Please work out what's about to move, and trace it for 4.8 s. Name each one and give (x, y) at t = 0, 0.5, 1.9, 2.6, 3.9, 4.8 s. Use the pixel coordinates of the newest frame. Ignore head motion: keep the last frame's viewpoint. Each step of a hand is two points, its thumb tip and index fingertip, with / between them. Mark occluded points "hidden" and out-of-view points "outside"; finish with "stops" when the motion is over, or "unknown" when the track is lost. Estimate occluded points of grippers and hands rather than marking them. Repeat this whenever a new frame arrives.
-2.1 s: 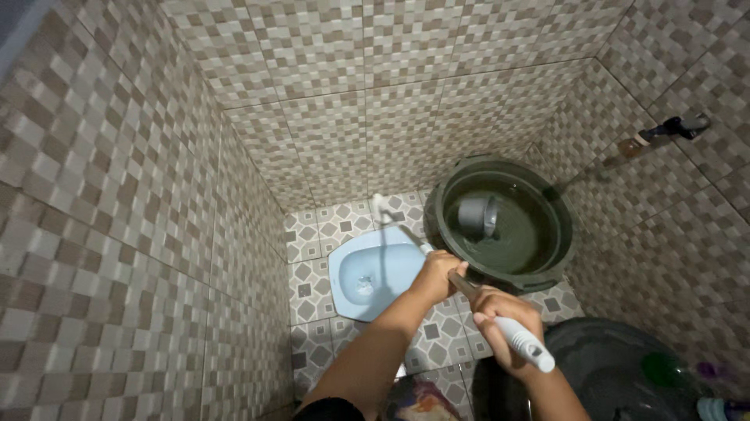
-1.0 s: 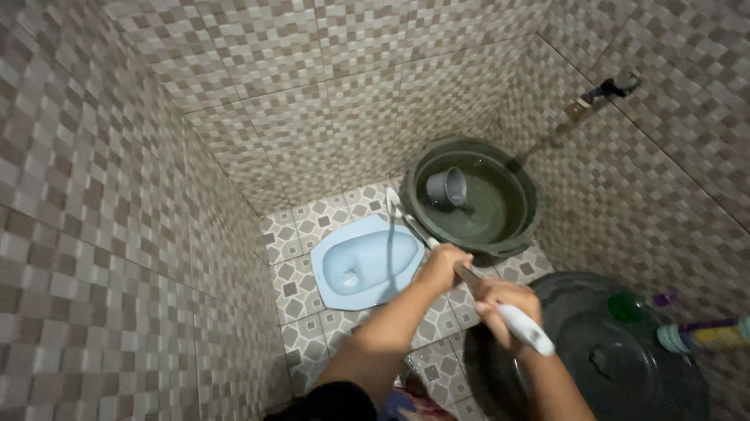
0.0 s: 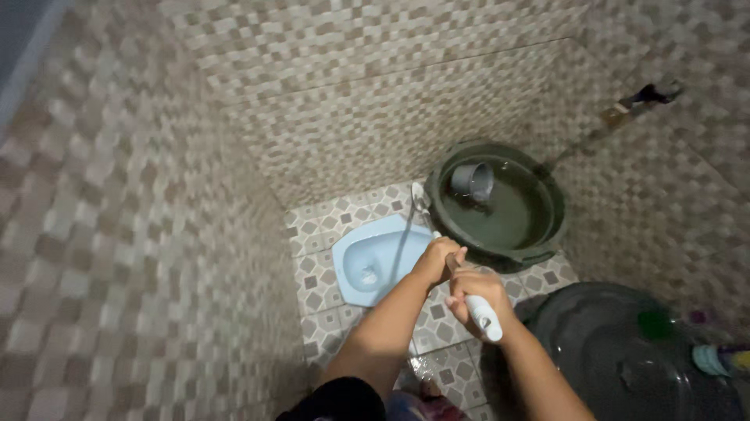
long-handled scrub brush with white head and grip: (450, 260) (365, 291) (336, 278) (315, 231) (383, 365) outside
left hand: (464, 250)/(452, 260) (379, 272)/(370, 283) (353, 264)/(343, 264) (327, 219)/(332, 224) (398, 331)/(394, 338) outside
right hand: (447, 297)/(463, 303) (384, 333)/(399, 335) (336, 309)/(353, 311) (318, 240)/(331, 243) outside/(446, 420) outside

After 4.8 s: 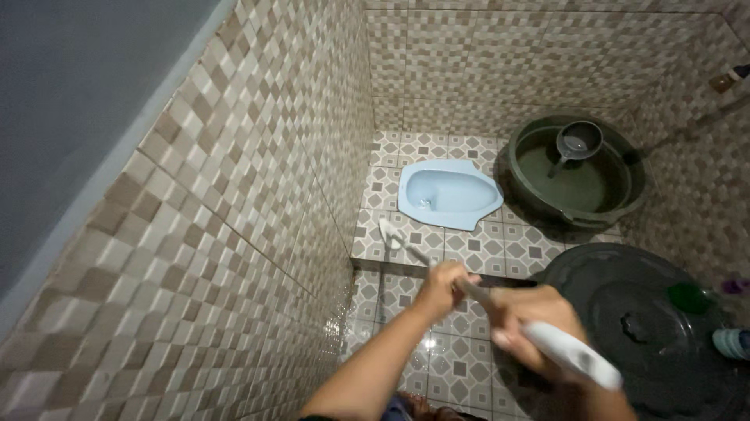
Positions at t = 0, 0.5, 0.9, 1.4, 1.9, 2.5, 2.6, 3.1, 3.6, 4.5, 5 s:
long-handled scrub brush with white head and grip: (462, 284) (444, 309) (417, 316) (398, 321) (404, 330) (410, 310) (409, 303) (507, 336) (461, 336) (569, 394) (559, 334)
left hand: (470, 282)/(464, 283) (455, 298)/(442, 307) (429, 299)/(420, 311) (413, 307)/(402, 316) (418, 319)/(407, 326) (424, 299)/(417, 307) (423, 289)/(412, 297) (529, 323)/(511, 328) (472, 334)/(463, 333) (583, 386)/(557, 383) (553, 346)/(545, 339)
right hand: (496, 338)/(527, 343) (487, 361)/(506, 380) (431, 370)/(452, 385) (398, 398)/(424, 396) (412, 405)/(442, 404) (419, 376)/(436, 380) (414, 364)/(429, 369) (527, 406)/outside (489, 416)/outside outside (590, 396)/(606, 415)

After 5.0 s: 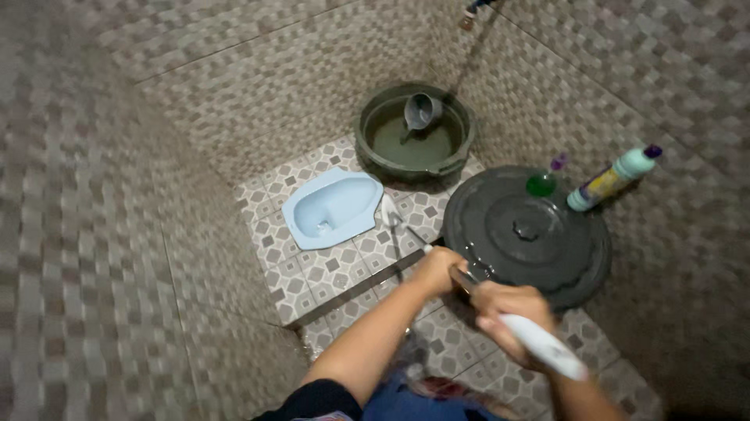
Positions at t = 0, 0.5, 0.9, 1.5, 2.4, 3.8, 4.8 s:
long-handled scrub brush with white head and grip: (455, 272) (398, 255) (385, 226) (394, 217) (383, 174) (387, 177) (394, 185)
left hand: (465, 276)/(458, 274) (423, 264)/(407, 265) (405, 232)/(398, 234) (425, 234)/(409, 229) (399, 204)/(406, 199) (413, 193)/(406, 200) (423, 209)/(421, 212)
right hand: (481, 322)/(499, 329) (363, 297)/(381, 299) (333, 257)/(348, 258) (352, 236)/(375, 235) (387, 174)/(391, 187) (388, 172)/(403, 191) (389, 180)/(398, 202)

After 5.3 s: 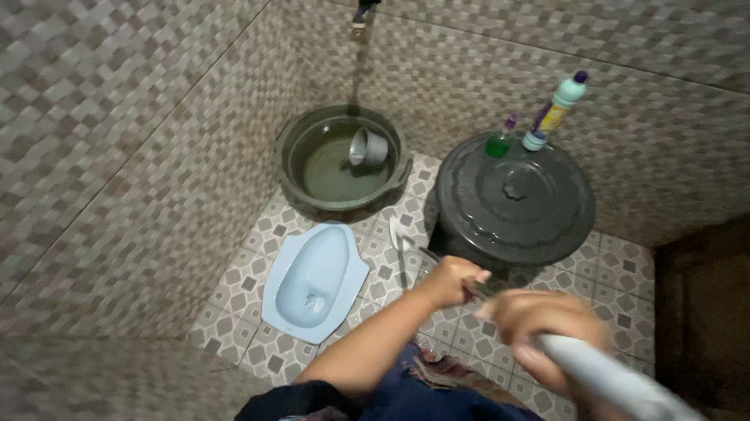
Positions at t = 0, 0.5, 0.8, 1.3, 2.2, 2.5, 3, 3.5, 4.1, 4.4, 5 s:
long-handled scrub brush with white head and grip: (470, 285) (449, 293) (426, 250) (410, 242) (435, 244) (435, 214) (436, 212) (455, 228) (490, 291) (579, 370) (640, 379)
left hand: (489, 279)/(477, 283) (466, 286)/(449, 294) (444, 240)/(437, 244) (426, 229)/(422, 237) (444, 242)/(434, 243) (443, 209)/(439, 215) (443, 209)/(435, 213) (469, 228)/(458, 233) (494, 294)/(479, 289) (578, 374)/(571, 365) (614, 379)/(629, 377)
right hand: (518, 351)/(532, 359) (448, 349)/(475, 361) (399, 290)/(410, 293) (369, 281)/(385, 285) (420, 287)/(439, 290) (422, 247)/(439, 248) (431, 244)/(445, 245) (461, 267)/(480, 269) (549, 367)/(574, 376) outside outside

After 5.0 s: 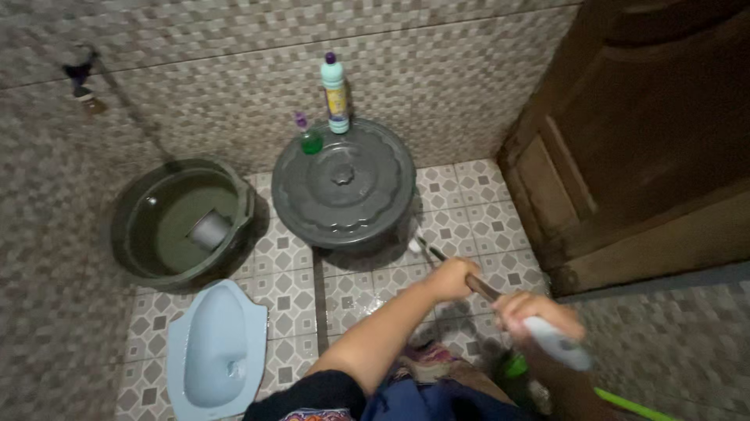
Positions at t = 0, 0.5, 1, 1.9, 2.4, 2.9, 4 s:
long-handled scrub brush with white head and grip: (471, 282) (482, 244) (483, 239) (489, 211) (548, 202) (604, 204) (620, 209)
left hand: (474, 289)/(482, 280) (477, 253)/(483, 241) (481, 251)/(482, 247) (486, 221)/(482, 221) (542, 215)/(545, 217) (601, 211)/(588, 216) (603, 221)/(605, 218)
right hand: (510, 326)/(514, 325) (496, 272)/(505, 273) (496, 260)/(504, 263) (504, 224)/(512, 228) (577, 218)/(584, 217) (629, 217)/(641, 218) (654, 224)/(670, 229)

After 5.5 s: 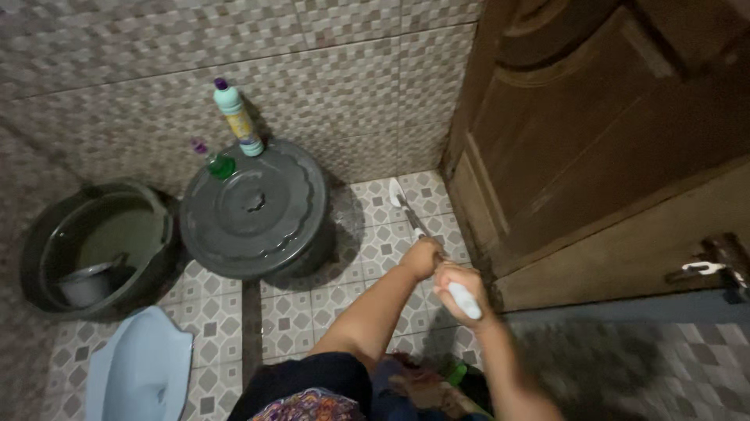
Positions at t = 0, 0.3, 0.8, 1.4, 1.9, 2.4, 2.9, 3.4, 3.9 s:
long-handled scrub brush with white head and grip: (437, 258) (449, 302) (403, 305) (342, 330) (350, 337) (396, 330) (418, 278) (457, 278) (489, 294)
left hand: (442, 260)/(443, 255) (452, 303)/(460, 300) (411, 313)/(413, 306) (365, 319)/(369, 315) (373, 325)/(385, 323) (412, 331)/(410, 327) (432, 277)/(426, 273) (460, 287)/(459, 280) (490, 305)/(494, 299)
right hand: (435, 290)/(446, 292) (467, 345)/(485, 350) (420, 357)/(434, 358) (321, 390)/(330, 395) (310, 395)/(327, 403) (386, 389)/(402, 393) (417, 324)/(430, 328) (455, 310)/(463, 315) (480, 307)/(484, 309)

